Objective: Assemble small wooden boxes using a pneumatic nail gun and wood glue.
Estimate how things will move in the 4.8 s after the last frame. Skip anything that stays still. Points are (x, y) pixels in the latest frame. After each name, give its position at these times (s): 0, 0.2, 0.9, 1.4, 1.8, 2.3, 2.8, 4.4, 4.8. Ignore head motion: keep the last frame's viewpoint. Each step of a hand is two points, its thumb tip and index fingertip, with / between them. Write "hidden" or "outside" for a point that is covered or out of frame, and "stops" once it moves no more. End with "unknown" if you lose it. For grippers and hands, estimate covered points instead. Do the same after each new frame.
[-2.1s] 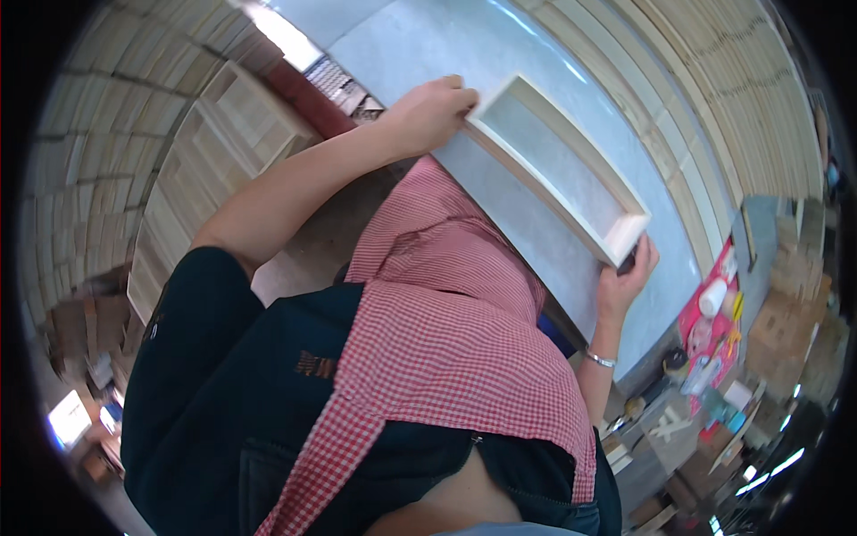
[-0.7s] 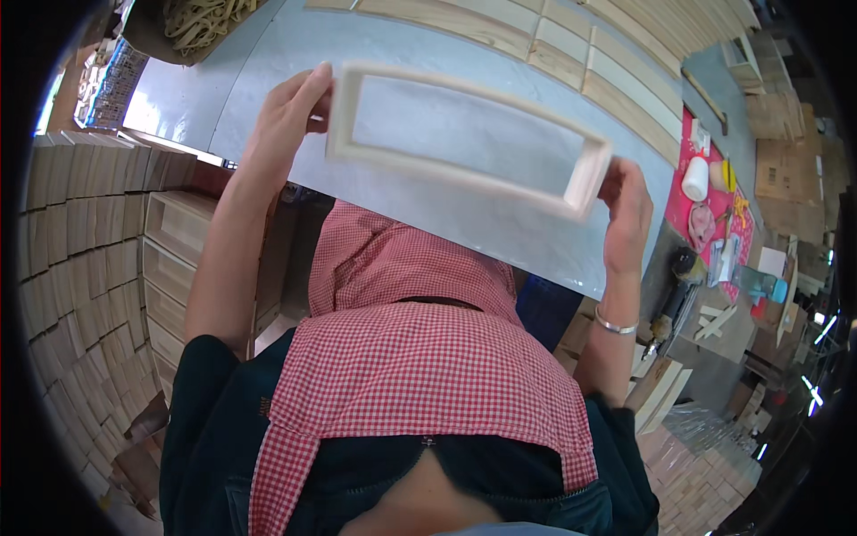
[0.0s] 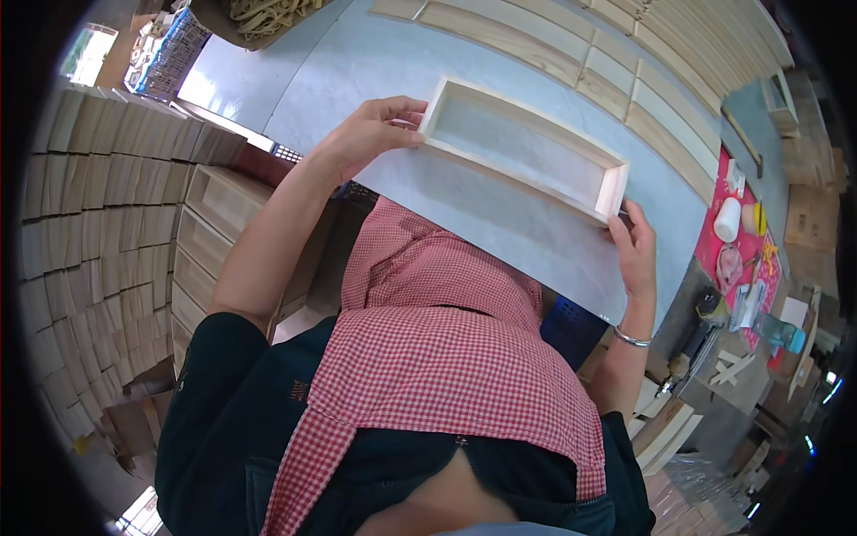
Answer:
rectangular wooden box frame: (524, 151) (530, 150) (509, 138) stops
white glue bottle with red nozzle: (728, 217) (728, 217) (726, 208) (713, 187) (518, 153) (499, 148) (512, 106) (671, 220) (662, 265)
left hand: (414, 141)/(426, 116) (415, 137)/(427, 111) (355, 144)/(357, 138) (384, 121)/(387, 122) (386, 130)/(380, 130) (385, 132)/(378, 135) (384, 133)/(377, 136) (378, 135)/(373, 136) unknown
right hand: (608, 222)/(608, 198) (612, 227)/(621, 195) (714, 204)/(724, 224) (729, 209)/(729, 201) (524, 172)/(559, 125) (501, 170)/(536, 116) (511, 125)/(547, 83) (668, 227)/(700, 219) (655, 271)/(695, 260)

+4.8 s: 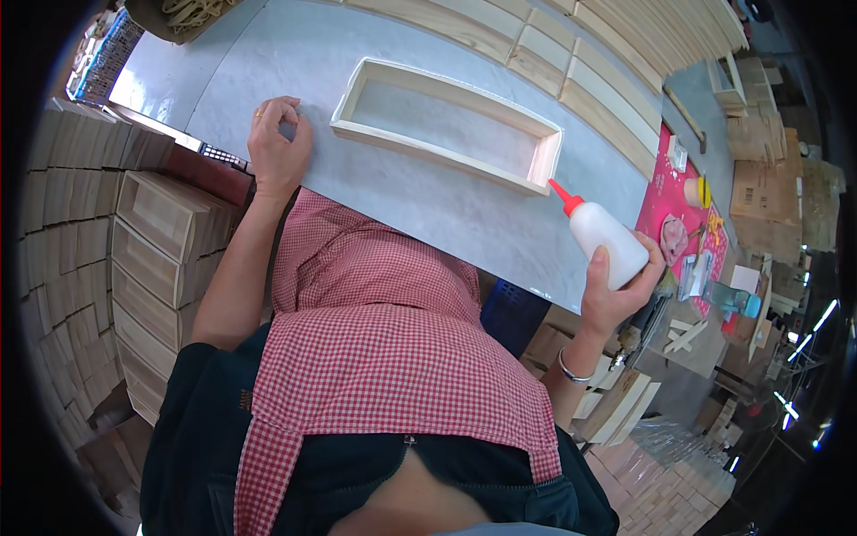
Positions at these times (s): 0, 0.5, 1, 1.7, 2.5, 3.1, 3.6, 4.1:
white glue bottle with red nozzle: (604, 241) (456, 170) (473, 177) (583, 250) (670, 208) (672, 201) stops
thin wooden base panel: hidden hidden hidden hidden hidden hidden (607, 369) (625, 400)
right hand: (597, 247)/(640, 234) (451, 187)/(501, 148) (463, 191)/(511, 156) (580, 259)/(618, 245) (666, 213)/(677, 229) (672, 237)/(675, 238) (598, 353)/(587, 375) (610, 376)/(611, 404)

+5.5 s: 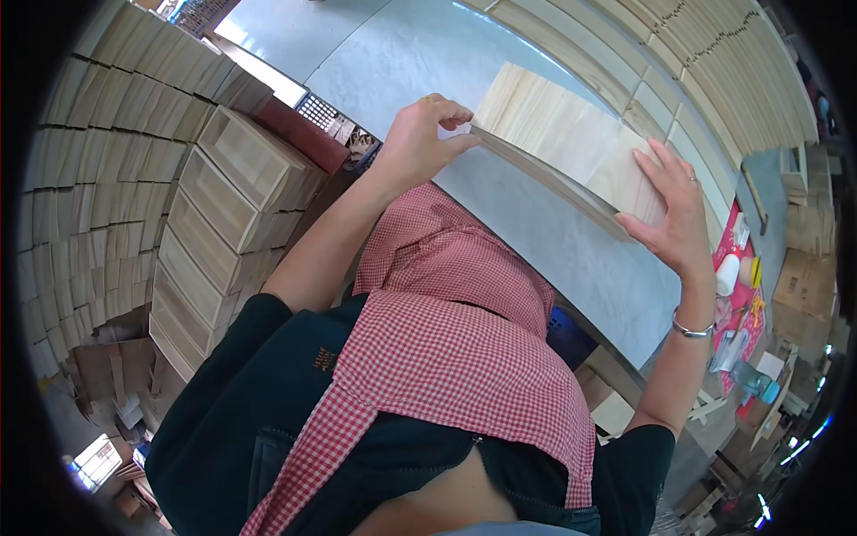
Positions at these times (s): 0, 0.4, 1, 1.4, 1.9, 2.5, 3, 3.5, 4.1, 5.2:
rectangular wooden box frame: (552, 180) (546, 181) (539, 177) (538, 177) (557, 188) (558, 188) (571, 192) hidden hidden hidden
thin wooden base panel: (569, 141) (567, 146) (560, 149) (559, 146) (577, 158) (579, 160) (594, 166) (577, 154) (576, 153) (572, 160)
left hand: (471, 137)/(467, 117) (473, 132)/(470, 121) (467, 130)/(463, 119) (468, 131)/(463, 123) (463, 127)/(458, 120) (454, 126)/(450, 121) (465, 124)/(475, 105) (590, 221)/(613, 195) (599, 222)/(614, 200) (605, 221)/(616, 196)
right hand: (628, 220)/(638, 155) (620, 225)/(632, 164) (613, 221)/(624, 167) (609, 212)/(622, 163) (636, 252)/(640, 248) (628, 249)/(630, 252) (638, 237)/(645, 228) (636, 199)/(649, 195) (637, 202)/(648, 200) (623, 254)/(627, 252)

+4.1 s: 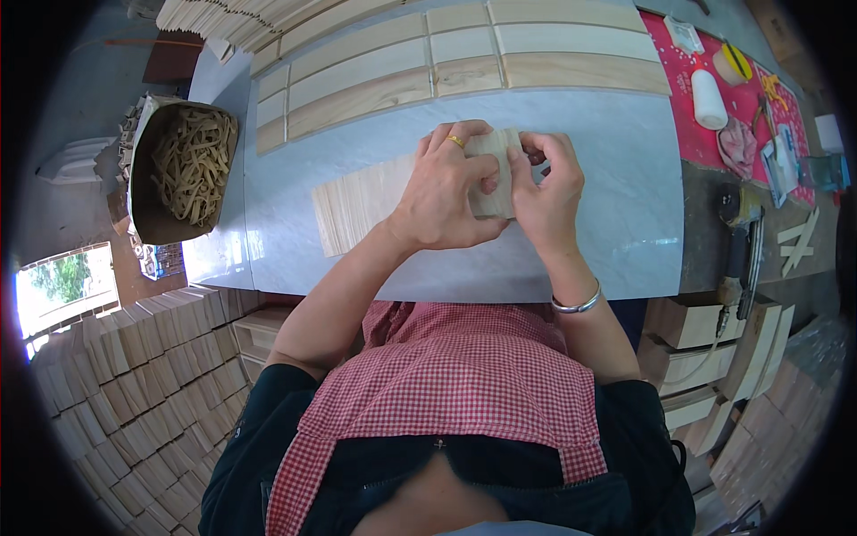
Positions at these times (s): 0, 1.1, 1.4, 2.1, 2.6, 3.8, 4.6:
thin wooden base panel: (408, 193) (419, 194) (419, 195) (426, 178) (434, 176) (434, 182) (436, 186)
yellow pneumatic nail gun: (738, 234) (738, 234) (738, 234) (758, 213) (612, 243) (567, 197) (560, 183)
left hand: (491, 216)/(480, 190) (498, 208)/(479, 184) (500, 205)/(478, 181) (522, 194)/(511, 153) (524, 194)/(516, 159) stops
right hand: (514, 157)/(521, 146) (548, 215)/(547, 214) (631, 214)/(646, 180) (747, 234)/(755, 236) (630, 266)/(651, 244) (586, 220)/(611, 220) (583, 210)/(607, 214)

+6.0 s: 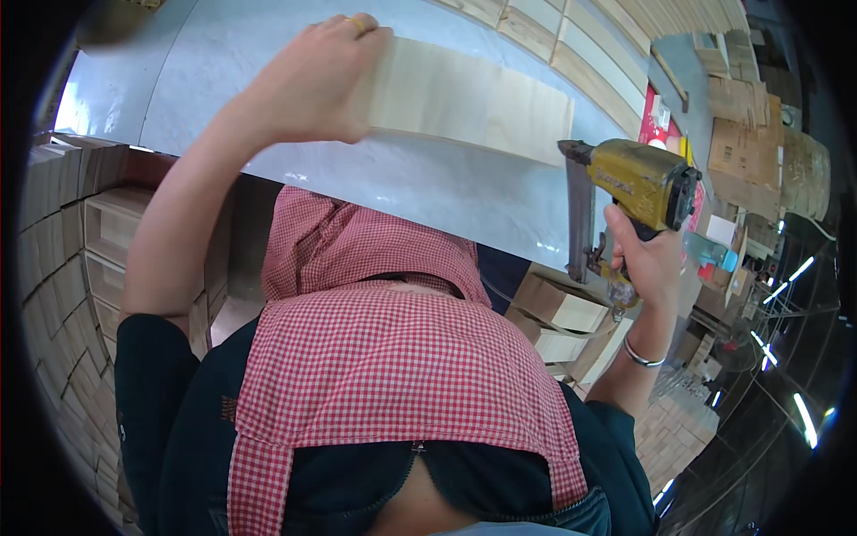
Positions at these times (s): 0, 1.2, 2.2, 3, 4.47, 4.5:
rectangular wooden box frame: (453, 142) (470, 109) (503, 107) (477, 123) (456, 146) (461, 145)
thin wooden base panel: (458, 99) (487, 101) (536, 100) (490, 106) (498, 154) (502, 154)
yellow pneumatic nail gun: (632, 190) (618, 194) (603, 173) (587, 145) (627, 169) (627, 171)
left hand: (355, 110)/(384, 39) (406, 129)/(447, 39) (468, 137)/(494, 43) (424, 154)/(389, 82) (499, 175)/(509, 141) (499, 174)/(510, 141)
right hand: (611, 207)/(618, 208) (583, 216)/(599, 208) (574, 208)/(587, 184) (561, 183)/(578, 156) (606, 192)/(616, 188) (607, 192)/(616, 188)

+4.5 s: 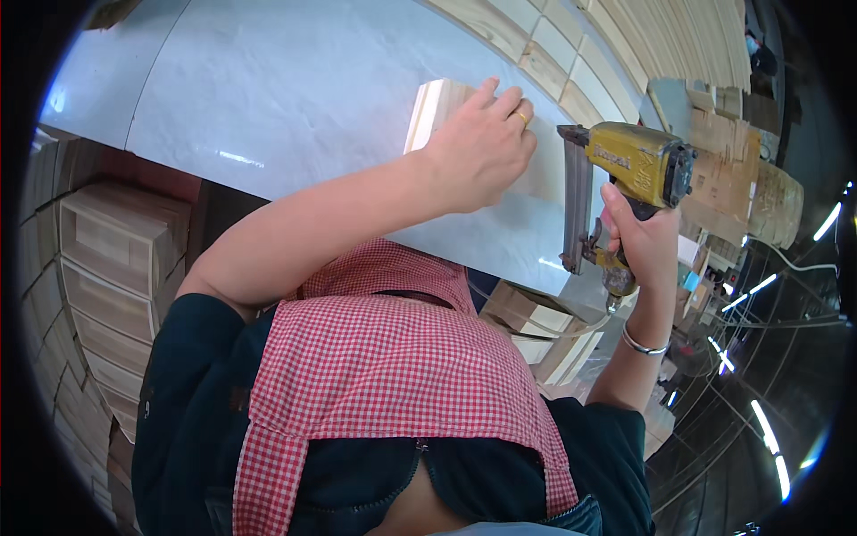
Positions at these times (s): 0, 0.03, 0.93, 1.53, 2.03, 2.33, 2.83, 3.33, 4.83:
rectangular wooden box frame: (462, 131) (466, 131) (477, 151) (492, 147) (523, 173) (509, 187) (487, 191) (480, 194) (228, 73)
thin wooden base panel: (502, 145) (506, 145) (509, 161) (505, 151) (522, 192) (513, 189) (495, 192) (492, 194) (220, 84)
yellow pneumatic nail gun: (627, 172) (626, 173) (619, 163) (630, 239) (612, 272) (634, 267) (599, 202) (597, 193) hidden
left hand: (499, 166)/(515, 133) (499, 166)/(515, 133) (487, 185)/(510, 146) (477, 171)/(497, 131) (484, 192)/(497, 189) (491, 203)/(503, 182) (493, 216)/(497, 179) (493, 218)/(496, 183) (213, 146)/(208, 119)
right hand: (607, 190)/(614, 188) (607, 191)/(613, 189) (600, 186)/(607, 187) (610, 256)/(614, 253) (596, 286)/(603, 281) (611, 278)/(618, 272) (583, 227)/(595, 211) (576, 219)/(586, 206) (606, 233)/(617, 228)

